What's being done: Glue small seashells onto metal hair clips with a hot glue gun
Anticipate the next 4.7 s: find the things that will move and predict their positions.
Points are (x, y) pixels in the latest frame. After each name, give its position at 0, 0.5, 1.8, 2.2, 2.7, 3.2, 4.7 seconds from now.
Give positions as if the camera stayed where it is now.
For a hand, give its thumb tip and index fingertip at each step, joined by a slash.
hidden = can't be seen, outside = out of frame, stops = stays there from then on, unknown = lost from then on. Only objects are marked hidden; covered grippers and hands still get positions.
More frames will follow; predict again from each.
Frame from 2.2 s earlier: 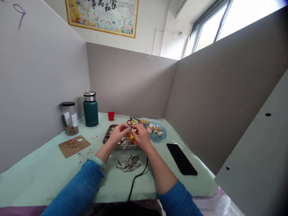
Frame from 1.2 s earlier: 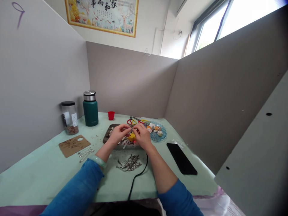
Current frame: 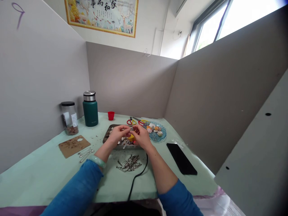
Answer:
left hand: (132, 129)/(130, 129) (131, 130)/(130, 130) (128, 126)/(127, 127) (127, 126)/(126, 126) (129, 127)/(127, 127) stops
right hand: (131, 131)/(132, 128) (131, 132)/(131, 128) (131, 131)/(131, 126) (130, 131)/(131, 128) (137, 125)/(135, 130) (135, 127)/(132, 133) (131, 131)/(130, 128)

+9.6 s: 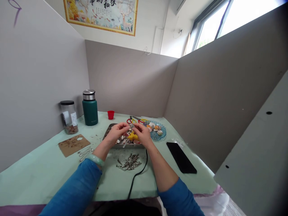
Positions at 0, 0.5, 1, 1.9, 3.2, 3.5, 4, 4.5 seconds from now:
right hand: (133, 128)/(132, 125) (131, 130)/(130, 126) stops

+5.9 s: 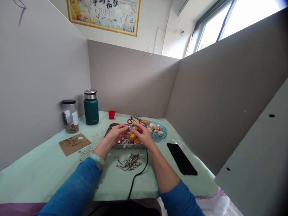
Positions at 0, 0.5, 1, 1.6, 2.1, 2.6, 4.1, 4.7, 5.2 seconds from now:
metal hair clip decorated with seashells: (130, 128) (132, 128) (136, 126) (164, 130) hidden hidden hidden hidden hidden
right hand: (133, 131)/(132, 124) (135, 129)/(133, 128) (140, 125)/(139, 126) (165, 129)/(164, 130) (158, 129)/(157, 129) (157, 131)/(157, 130) (158, 131)/(155, 130) (159, 130)/(157, 131) (156, 130)/(157, 131)

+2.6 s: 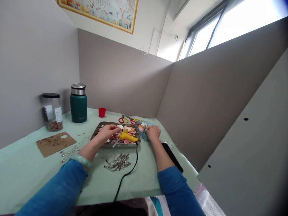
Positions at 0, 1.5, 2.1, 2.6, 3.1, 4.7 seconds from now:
left hand: (123, 128)/(120, 132) (123, 129)/(120, 132) (123, 129)/(120, 132) (123, 129)/(120, 132) (123, 129)/(120, 132) (106, 123)/(107, 123)
right hand: (148, 130)/(148, 130) (149, 130)/(146, 129) (150, 130)/(148, 131) (148, 130)/(148, 131) (149, 131)/(147, 132) (125, 141)/(126, 134)

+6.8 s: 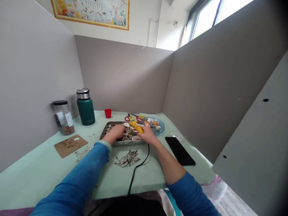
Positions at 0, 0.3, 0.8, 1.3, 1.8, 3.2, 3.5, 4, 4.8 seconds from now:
yellow hot glue gun: (137, 127) (137, 127) (135, 131) (135, 133) (131, 134) stops
small seashell: hidden hidden hidden hidden (125, 124) (122, 128) (119, 126) (120, 125) (123, 123)
left hand: (123, 135)/(126, 134) (122, 131)/(121, 132) (119, 136)/(121, 137) (120, 139)/(122, 139) (127, 127)/(125, 126) (123, 125)/(123, 124) (121, 121)/(120, 124) (121, 123)/(121, 123) (124, 124)/(126, 121)
right hand: (138, 132)/(135, 128) (137, 132)/(135, 127) (136, 136)/(137, 130) (137, 137)/(138, 134) (128, 125)/(123, 123) (124, 133)/(122, 134) (116, 158)/(117, 158) (115, 159)/(113, 156) (129, 121)/(129, 121)

